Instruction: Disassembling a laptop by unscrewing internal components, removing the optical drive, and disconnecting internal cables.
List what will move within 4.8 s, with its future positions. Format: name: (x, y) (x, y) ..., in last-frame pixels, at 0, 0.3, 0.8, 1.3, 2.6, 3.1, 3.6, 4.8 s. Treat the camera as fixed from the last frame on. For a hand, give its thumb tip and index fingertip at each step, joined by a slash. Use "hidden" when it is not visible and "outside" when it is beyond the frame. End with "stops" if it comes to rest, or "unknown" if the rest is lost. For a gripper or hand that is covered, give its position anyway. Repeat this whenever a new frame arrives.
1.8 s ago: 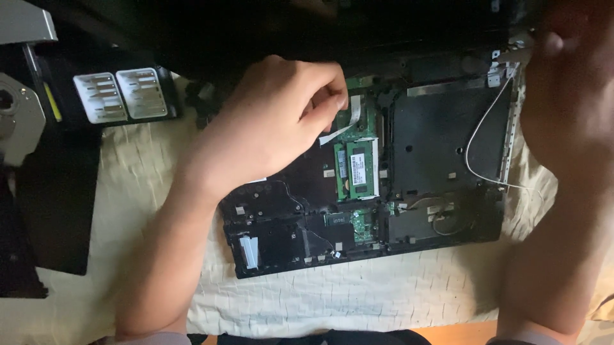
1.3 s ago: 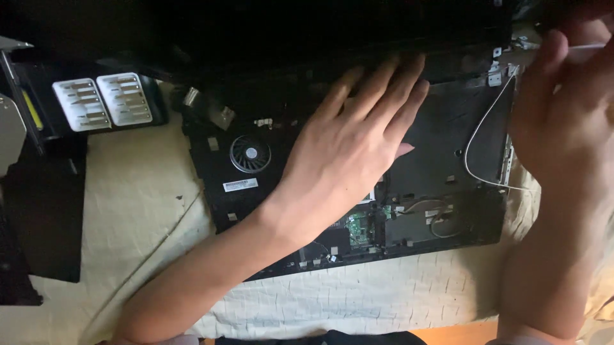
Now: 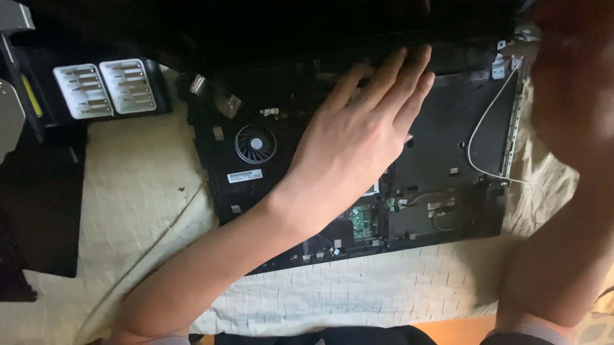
left hand: (398, 119)/(426, 65) (396, 121)/(419, 69) (395, 114)/(420, 65) (395, 122)/(422, 70) (398, 123)/(431, 72) (402, 121)/(428, 72) (407, 122)/(433, 72) (408, 119)/(438, 71)
right hand: (553, 52)/(534, 16) (568, 6)/(562, 9) (577, 29)/(545, 29) (566, 25)/(540, 31) (567, 42)/(557, 37) unknown

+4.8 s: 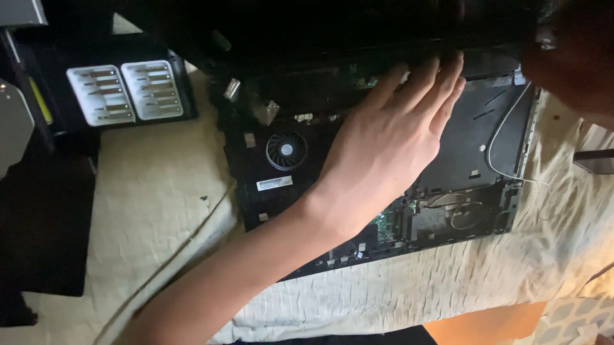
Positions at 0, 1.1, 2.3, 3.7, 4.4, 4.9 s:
left hand: (419, 118)/(451, 70) (427, 124)/(470, 66) (430, 119)/(476, 60) (433, 114)/(480, 59) stops
right hand: (600, 90)/(585, 51) (602, 32)/outside (592, 26)/(581, 16) (601, 29)/(585, 11) (589, 42)/(583, 30) (585, 64)/(569, 46)

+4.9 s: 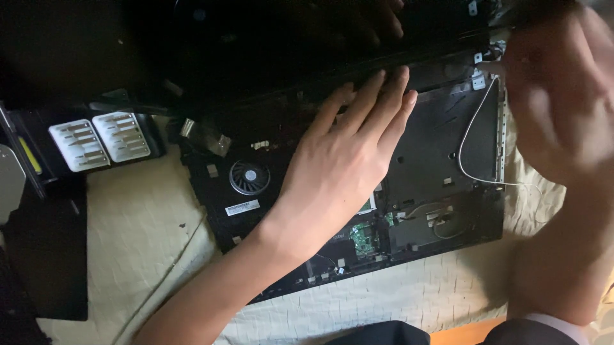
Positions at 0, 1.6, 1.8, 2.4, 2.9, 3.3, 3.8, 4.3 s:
white-handled screwdriver: hidden hidden (529, 56) (389, 138) hidden hidden hidden hidden
left hand: (376, 139)/(408, 85) (487, 41)/(501, 25) (500, 28)/(504, 28) (512, 40)/(511, 35) (488, 49)/(487, 39) (503, 48)/(511, 38) (495, 53)/(515, 37) (489, 51)/(498, 42)
right hand: (528, 76)/(508, 60) (534, 2)/outside (529, 19)/(553, 8) outside (515, 30)/outside unknown

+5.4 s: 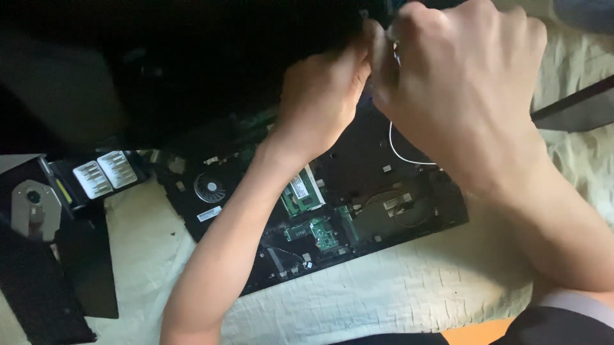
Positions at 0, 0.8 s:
left hand: (369, 59)/(372, 51) (264, 189)/(248, 202)
right hand: (384, 22)/(417, 39) (363, 209)/(389, 201)

